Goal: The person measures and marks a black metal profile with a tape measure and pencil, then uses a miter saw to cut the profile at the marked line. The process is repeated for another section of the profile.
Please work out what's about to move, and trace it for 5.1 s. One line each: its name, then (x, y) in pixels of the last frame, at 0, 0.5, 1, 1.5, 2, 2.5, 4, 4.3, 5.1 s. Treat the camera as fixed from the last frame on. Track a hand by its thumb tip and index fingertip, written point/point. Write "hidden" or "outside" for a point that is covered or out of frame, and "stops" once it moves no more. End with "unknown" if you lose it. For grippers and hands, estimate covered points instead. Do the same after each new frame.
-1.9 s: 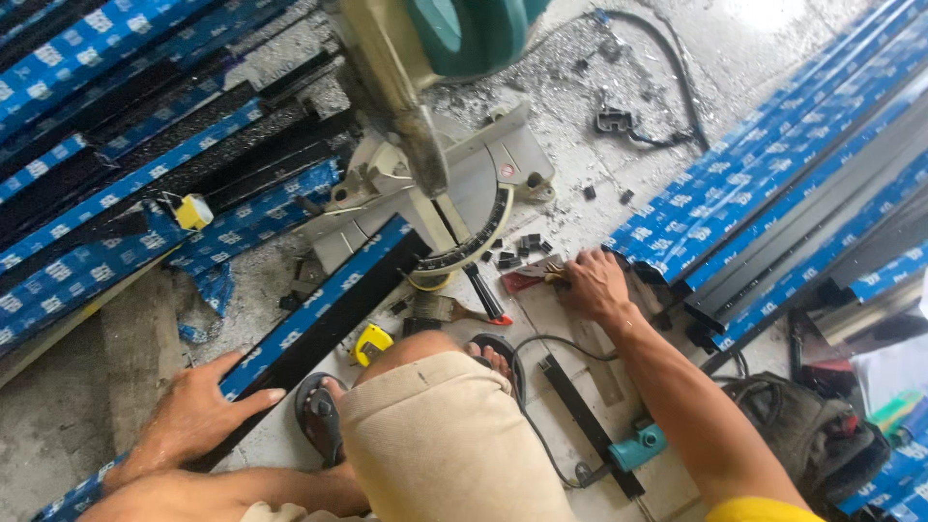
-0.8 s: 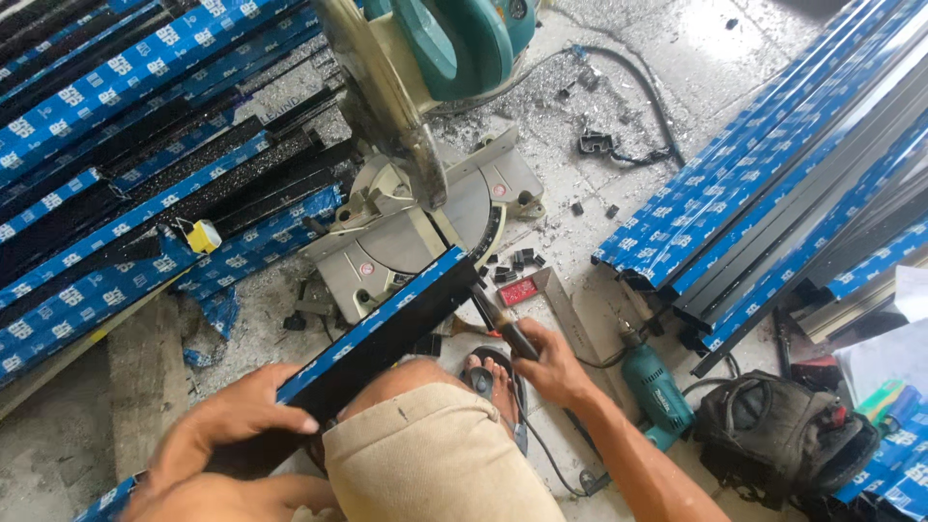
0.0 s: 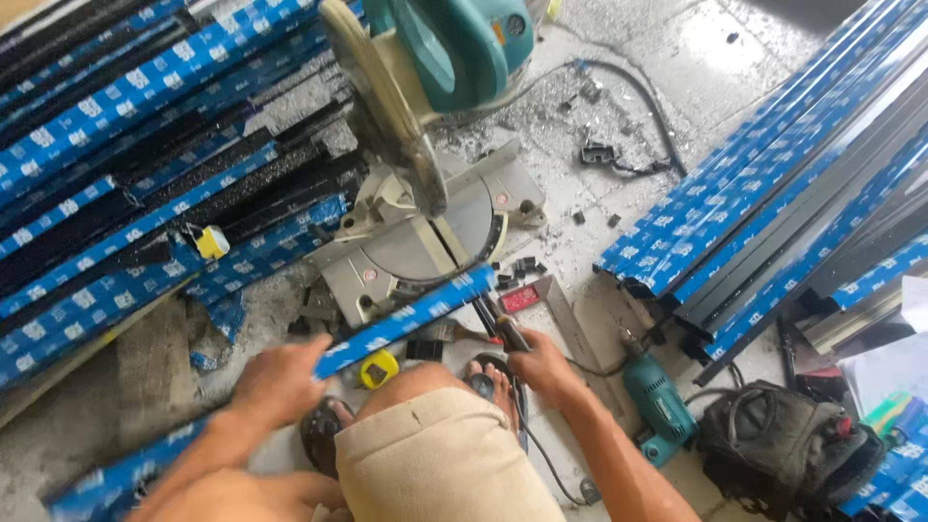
long black metal profile with blue film: (283, 389) (277, 396) (300, 387) (290, 396) (310, 379) (294, 369) (220, 341) (220, 341) (230, 342)
yellow-handled pliers: (508, 328) (532, 313) (513, 332) (505, 333) (499, 333) (500, 334) (537, 312) stops
short black profile offcut: (425, 349) (425, 349) (425, 349) (425, 349) (425, 349) (425, 349) (418, 333) (381, 311) (360, 274)
left hand: (330, 387)/(327, 351) (335, 399)/(338, 370) (346, 383)/(336, 343) (338, 394)/(340, 373) (336, 386)/(336, 353) (327, 365)/(333, 342) (305, 326)/(287, 299) (382, 336)/(370, 287) (379, 298)/(345, 251)
right hand: (512, 366)/(507, 355) (523, 349)/(520, 337) (516, 378)/(505, 355) (506, 383)/(498, 369) (497, 371)/(491, 357) (499, 354)/(497, 350) (435, 336)/(418, 325) (395, 297)/(370, 286) (388, 281)/(350, 246)

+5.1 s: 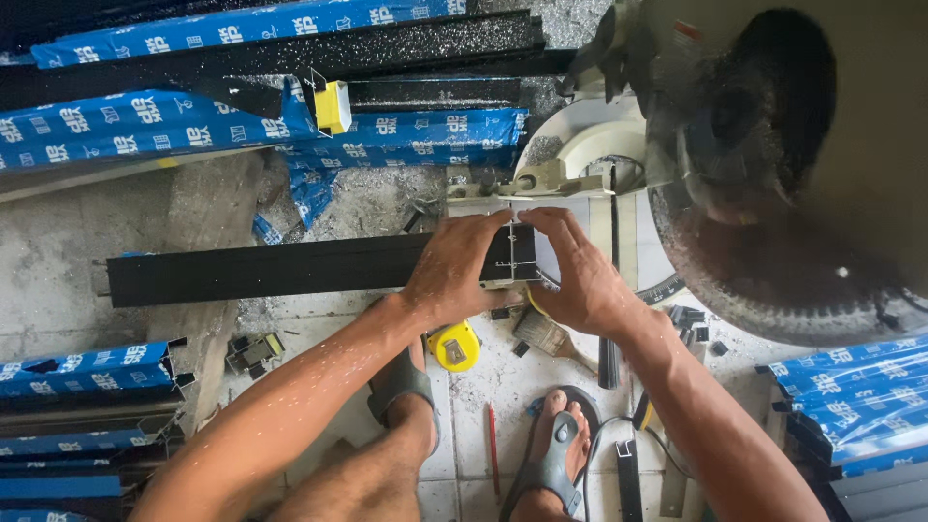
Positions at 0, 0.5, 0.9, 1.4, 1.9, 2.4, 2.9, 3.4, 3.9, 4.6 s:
long black metal profile with blue film: (322, 267) (323, 266) (323, 267) (328, 267) (342, 270) (343, 270) (339, 261) (309, 266) (301, 266) (301, 262)
red pencil: (493, 448) (493, 448) (493, 448) (492, 448) (543, 428) (589, 363) (597, 363) (515, 307) (521, 302) (527, 267)
left hand: (519, 295)/(509, 214) (515, 284)/(516, 213) (515, 283)/(516, 216) (516, 278)/(518, 213) (522, 281)/(532, 208) (517, 281)/(528, 211) (522, 283)/(530, 218) (506, 276)/(515, 215) (504, 272)/(514, 213) (511, 278)/(514, 210)
right hand: (547, 288)/(521, 215) (536, 299)/(559, 242) (476, 426)/(477, 403) (493, 414)/(489, 400) (515, 376)/(506, 364) (549, 367)/(532, 344) (554, 325)/(555, 310) (502, 279)/(502, 271) (504, 276)/(504, 272) (515, 279)/(504, 275)

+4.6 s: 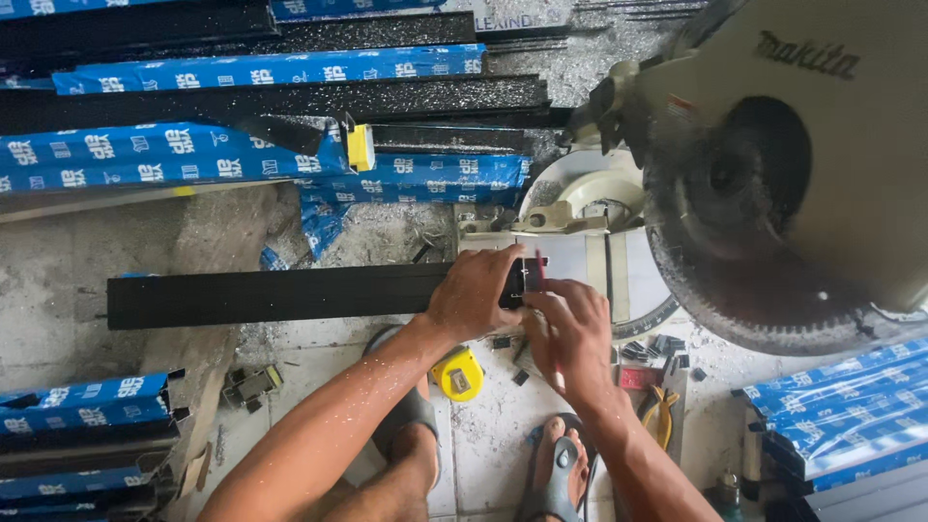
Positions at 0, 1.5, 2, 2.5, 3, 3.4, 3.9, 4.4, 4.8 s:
long black metal profile with blue film: (326, 291) (423, 264) (419, 265) (419, 269) (419, 267) (419, 263) (419, 260) (420, 264) (410, 263)
short black profile offcut: (522, 278) (503, 429) stops
red pencil: (545, 297) (485, 455) stops
Makita miter saw head with teal handle: (805, 171) (826, 147) (770, 237) (737, 243) (737, 245) (733, 245) (732, 243) (726, 242) (721, 239)
left hand: (521, 309)/(526, 247) (478, 295)/(504, 240) (482, 293)/(506, 240) (493, 296)/(497, 247) (490, 297)/(501, 243) (489, 294)/(504, 239) (486, 291)/(510, 237) (487, 295)/(506, 240) (478, 290)/(496, 239)
right hand: (535, 308)/(525, 304) outside outside (837, 390)/outside (827, 391)/outside (826, 391)/outside (821, 390)/outside (821, 389)/outside (828, 386)/outside

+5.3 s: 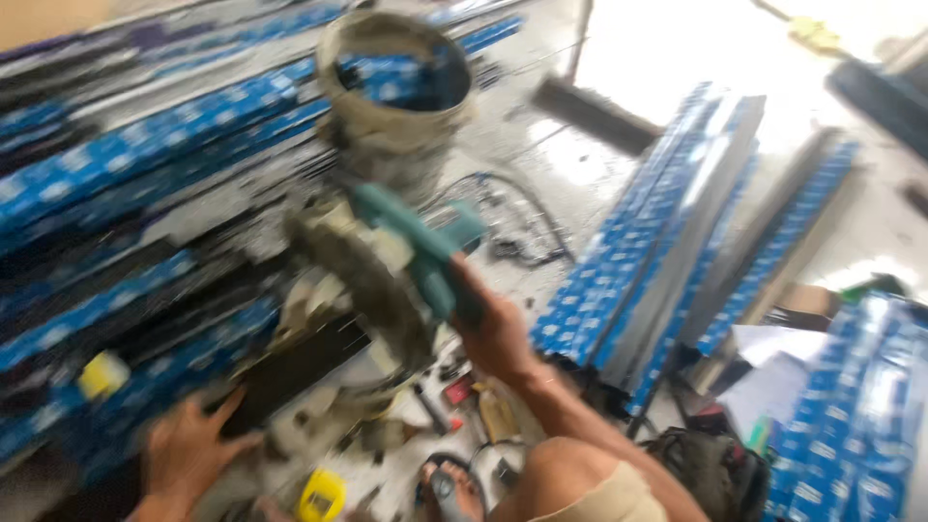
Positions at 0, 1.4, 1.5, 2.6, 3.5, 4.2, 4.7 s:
long black metal profile with blue film: (210, 426) (191, 445) stops

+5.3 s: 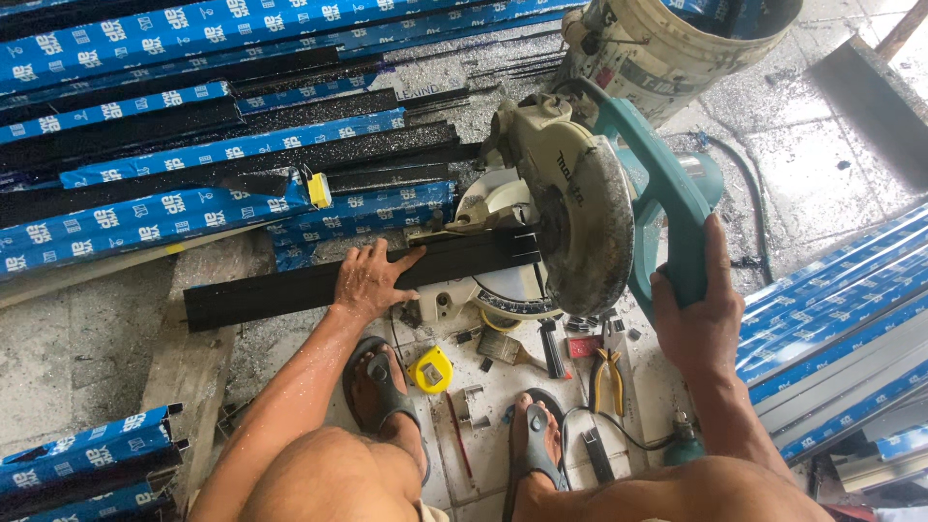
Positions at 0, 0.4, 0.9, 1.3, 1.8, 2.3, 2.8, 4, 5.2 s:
long black metal profile with blue film: (362, 278) (364, 277) (367, 277) (370, 276) (373, 275) (379, 275) (383, 274) (372, 276) (364, 279)
left hand: (418, 292)/(418, 249) (420, 294)/(419, 250) (422, 293)/(425, 247) (423, 291)/(426, 246) (428, 292)/(431, 247) (432, 292)/(434, 247) (435, 293)/(439, 246) (425, 294)/(427, 247) (422, 292)/(417, 251)

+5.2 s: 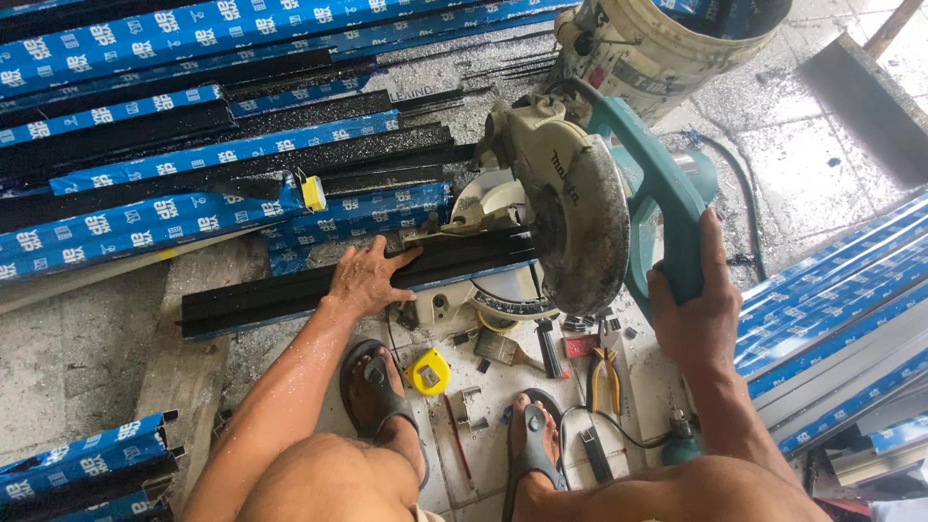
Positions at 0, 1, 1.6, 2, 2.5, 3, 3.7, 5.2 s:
left hand: (418, 294)/(412, 253) (420, 293)/(415, 252) (417, 290)/(420, 250) (424, 295)/(417, 257) (419, 279)/(432, 258) stops
right hand: (657, 277)/(712, 213) (655, 280)/(710, 216) (658, 279)/(711, 214) (670, 251)/(726, 174) (668, 257)/(721, 186) (660, 269)/(716, 204) (655, 280)/(707, 218) (652, 283)/(706, 223)

